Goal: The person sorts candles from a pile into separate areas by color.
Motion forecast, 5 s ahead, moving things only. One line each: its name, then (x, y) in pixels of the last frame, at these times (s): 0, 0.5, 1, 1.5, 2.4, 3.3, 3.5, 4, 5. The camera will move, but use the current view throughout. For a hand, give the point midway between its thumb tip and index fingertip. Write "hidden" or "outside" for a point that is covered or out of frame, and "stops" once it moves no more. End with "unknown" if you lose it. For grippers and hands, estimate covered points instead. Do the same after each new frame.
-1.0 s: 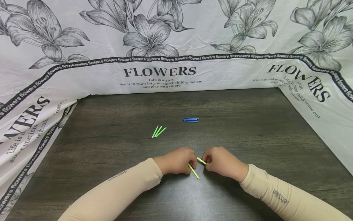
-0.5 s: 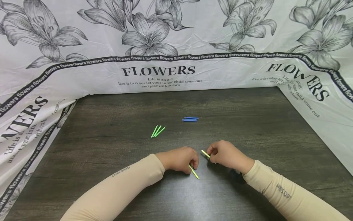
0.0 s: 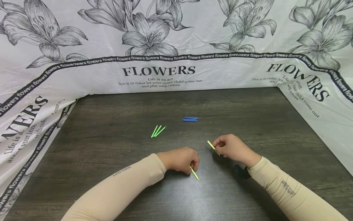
yellow candle: (213, 148) (219, 141) (224, 136) (228, 134) stops
yellow candle: (194, 173) (195, 172) (196, 171) (197, 170) (198, 166) (203, 146) (204, 141) (209, 134) (219, 128)
left hand: (189, 172) (189, 172) (190, 172) (190, 170) (190, 166) (196, 148) (198, 144) (204, 138) (216, 132)
right hand: (213, 150) (219, 143) (224, 138) (227, 135) stops

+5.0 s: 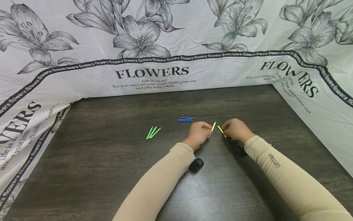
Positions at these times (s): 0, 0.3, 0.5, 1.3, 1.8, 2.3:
yellow candle: (213, 128) (215, 128) (214, 129) (217, 132) stops

